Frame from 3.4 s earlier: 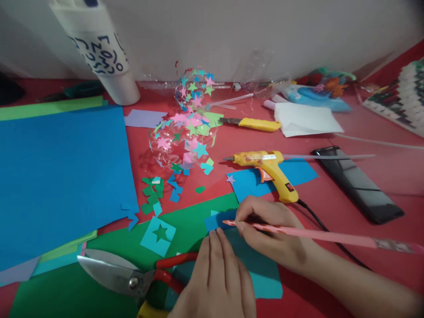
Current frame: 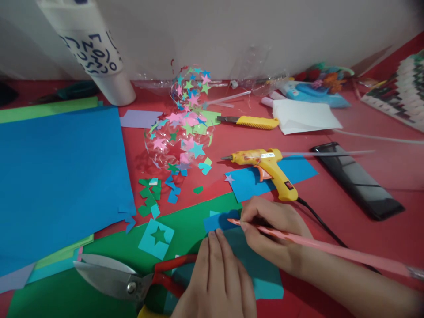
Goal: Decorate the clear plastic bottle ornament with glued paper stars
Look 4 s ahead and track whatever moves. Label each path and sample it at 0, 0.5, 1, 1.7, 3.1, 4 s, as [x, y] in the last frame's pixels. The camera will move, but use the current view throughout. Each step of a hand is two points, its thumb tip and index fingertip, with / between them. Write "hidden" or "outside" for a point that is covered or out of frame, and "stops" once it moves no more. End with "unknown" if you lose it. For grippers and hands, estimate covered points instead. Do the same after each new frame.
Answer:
pink patterned pencil: [321, 246] [319, 255] [320, 229] [320, 246] [324, 239] [322, 243]
small blue paper strip: hidden hidden [221, 221] [214, 226] stops
right hand: [245, 220]/[249, 232] [241, 227]/[246, 243] [240, 216]/[242, 224] [247, 226]/[249, 240] [246, 220]/[249, 230] [246, 223]/[251, 234]

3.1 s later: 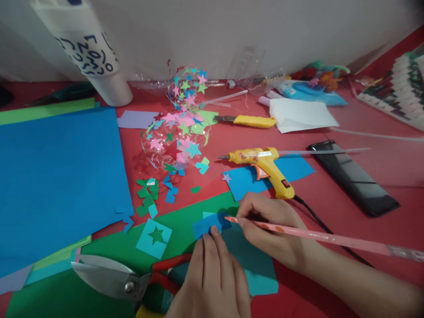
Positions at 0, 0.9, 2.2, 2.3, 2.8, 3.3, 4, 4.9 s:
pink patterned pencil: [318, 236] [316, 240] [317, 243] [318, 243] [318, 251] [319, 256] [314, 245] [232, 254]
small blue paper strip: [212, 224] [211, 225] [212, 223] [212, 224] [211, 224] [211, 224] [212, 224] [221, 239]
left hand: [229, 270]/[232, 255] [230, 269]/[231, 254] [231, 273]/[232, 255] [231, 273]/[233, 256] [231, 271]/[232, 254] [233, 271]/[232, 253] [219, 262]/[225, 244] [202, 228]/[207, 219]
right hand: [243, 218]/[246, 229] [243, 221]/[247, 232] [246, 219]/[248, 231] [247, 218]/[249, 229] [244, 223]/[248, 235] [243, 228]/[246, 243] [243, 203]/[239, 203] [238, 210]/[227, 211]

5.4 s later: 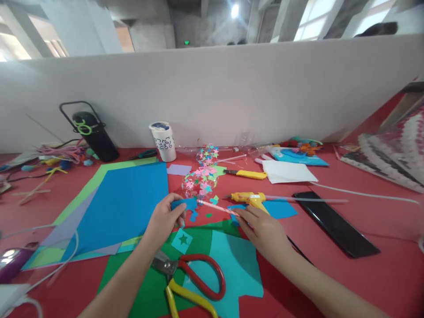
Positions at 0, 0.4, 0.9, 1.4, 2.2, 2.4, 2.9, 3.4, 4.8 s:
pink patterned pencil: [220, 208] [217, 216] [218, 236] [224, 239] [222, 226] [220, 207] stops
small blue paper strip: [185, 204] [189, 210] [192, 214] [203, 223] [221, 245] stops
small lilac paper star: hidden hidden hidden hidden hidden [219, 228] [221, 234] [220, 234] [198, 214]
left hand: [188, 203]/[185, 204] [191, 208]/[189, 212] [197, 214]/[193, 217] [203, 223]/[201, 227] [221, 234]/[225, 239] [221, 230]/[225, 237] [220, 234]/[222, 241] [221, 238]/[221, 243] [197, 215]/[197, 220]
right hand: [239, 215]/[232, 212] [229, 222]/[228, 225] [232, 225]/[235, 227] [225, 209]/[225, 202] [229, 226]/[227, 227] [227, 238]/[220, 234] [223, 232]/[226, 237] [224, 233]/[225, 238] [233, 227]/[235, 227]

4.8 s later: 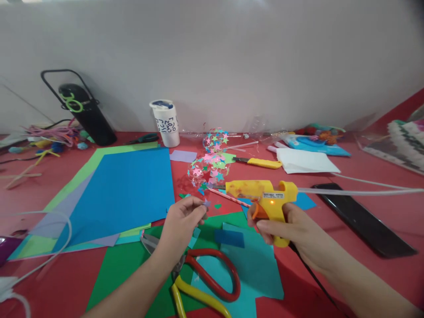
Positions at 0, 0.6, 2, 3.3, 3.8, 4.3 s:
yellow hot glue gun: [270, 198] [270, 226] [267, 227] [274, 199] [266, 193] [268, 182]
small lilac paper star: [206, 204] [209, 205] [209, 206] [211, 203] [223, 205] [235, 206]
left hand: [207, 206]/[207, 211] [209, 207]/[208, 212] [210, 208]/[210, 215] [211, 205]/[211, 211] [220, 207]/[222, 217] [232, 209]/[233, 215]
right hand: [252, 221]/[253, 221] [248, 236]/[250, 240] [245, 235]/[250, 242] [266, 212]/[266, 216] [265, 200]/[282, 214] [244, 207]/[241, 211]

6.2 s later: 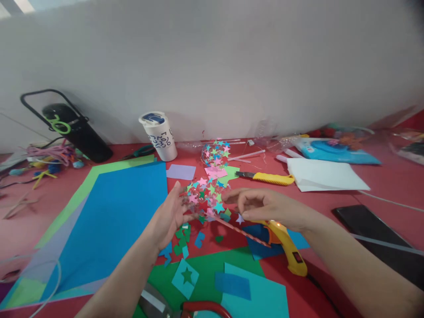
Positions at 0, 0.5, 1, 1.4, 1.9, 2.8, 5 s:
small lilac paper star: [240, 219] [249, 196] [278, 184] [282, 175] [267, 209] [259, 223] [264, 251]
star-covered clear plastic bottle ornament: [207, 199] [218, 189] [222, 185] [223, 179] [226, 179] [230, 186] [234, 200]
left hand: [185, 184]/[198, 187] [205, 210]/[207, 194] [220, 202]/[198, 178] [217, 197]/[189, 183] [217, 199]/[197, 189] [227, 207]/[205, 195] [217, 218]/[195, 200]
right hand: [241, 216]/[248, 219] [250, 194]/[255, 194] [276, 185]/[280, 184] [281, 174]/[288, 175] [272, 209]/[282, 216] [267, 218]/[275, 230] [290, 246]/[275, 260]

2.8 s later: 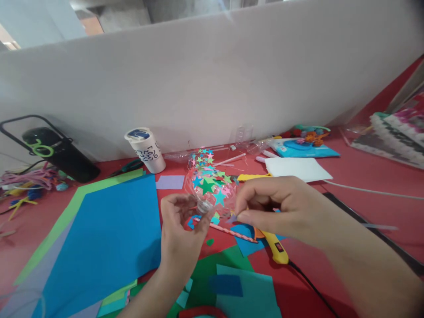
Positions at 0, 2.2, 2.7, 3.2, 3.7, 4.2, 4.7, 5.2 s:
small lilac paper star: [232, 218] [235, 241] [231, 241] hidden hidden hidden hidden hidden
star-covered clear plastic bottle ornament: [212, 190] [212, 202] [211, 202] [212, 202] [212, 202] [207, 200] [193, 206] [209, 202]
left hand: [209, 210]/[189, 201] [200, 220]/[178, 207] [200, 220]/[177, 206] [199, 220]/[177, 207] [201, 219]/[178, 207] [197, 216]/[175, 206] [181, 217]/[164, 215] [197, 218]/[176, 208]
right hand: [237, 213]/[244, 222] [253, 233]/[244, 247] [244, 230]/[238, 245] [246, 230]/[242, 251] [249, 228]/[249, 253] [242, 227]/[244, 251] [245, 247]/[231, 252] [244, 235]/[242, 258]

